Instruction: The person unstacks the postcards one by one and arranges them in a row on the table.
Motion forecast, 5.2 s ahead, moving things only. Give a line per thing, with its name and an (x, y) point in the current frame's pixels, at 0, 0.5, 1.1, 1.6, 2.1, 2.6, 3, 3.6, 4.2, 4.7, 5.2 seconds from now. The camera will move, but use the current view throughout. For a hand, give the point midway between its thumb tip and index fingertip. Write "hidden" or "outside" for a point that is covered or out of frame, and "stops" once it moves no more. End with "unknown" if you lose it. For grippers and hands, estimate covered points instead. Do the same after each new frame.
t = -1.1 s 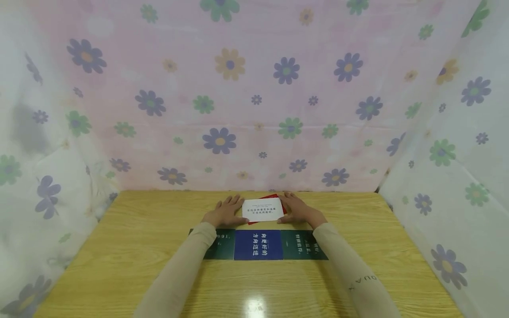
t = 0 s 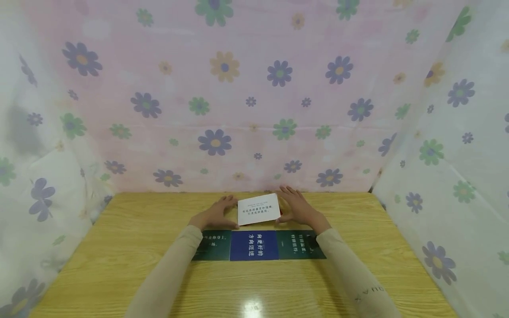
white postcard: (258, 208) (260, 211) (264, 225) (270, 240) (280, 252) (291, 259) (300, 259) (313, 258) (330, 249) (341, 242) (346, 242)
left hand: (233, 212) (234, 213) (237, 226) (242, 239) (253, 251) (264, 256) unknown
right hand: (270, 206) (274, 209) (280, 224) (287, 239) (297, 251) (307, 257) (317, 258) (330, 260) (343, 250) (354, 244) (360, 243)

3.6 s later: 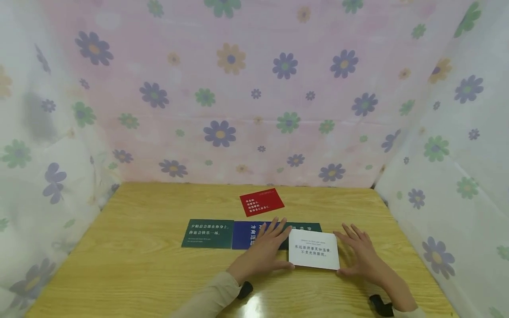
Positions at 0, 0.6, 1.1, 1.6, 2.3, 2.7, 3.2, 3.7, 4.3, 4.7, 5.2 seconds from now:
white postcard: (313, 249) (330, 241) (342, 234) (347, 234) stops
right hand: (330, 252) (343, 243) (354, 238) (361, 237) (360, 238) (356, 237) (329, 232) (294, 225) (273, 207) (268, 206) (271, 205)

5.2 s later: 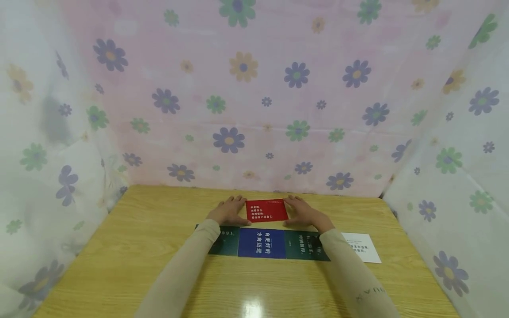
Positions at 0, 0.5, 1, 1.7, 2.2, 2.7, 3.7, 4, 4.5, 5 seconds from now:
red postcard: (266, 210) (267, 210) (266, 212) (266, 212) (265, 211) (266, 212) (255, 222) (251, 226) (243, 230) (228, 234)
right hand: (278, 211) (279, 212) (278, 212) (278, 211) (279, 211) (279, 213) (269, 223) (266, 227) (258, 231) (244, 234)

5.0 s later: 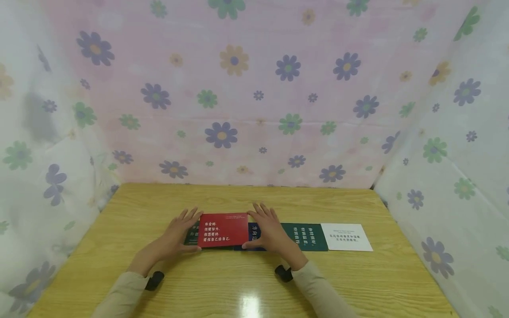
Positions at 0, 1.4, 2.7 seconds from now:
red postcard: (224, 230) (185, 234) (161, 235)
left hand: (197, 230) (160, 235) (135, 235)
right hand: (239, 229) (205, 233) (179, 236)

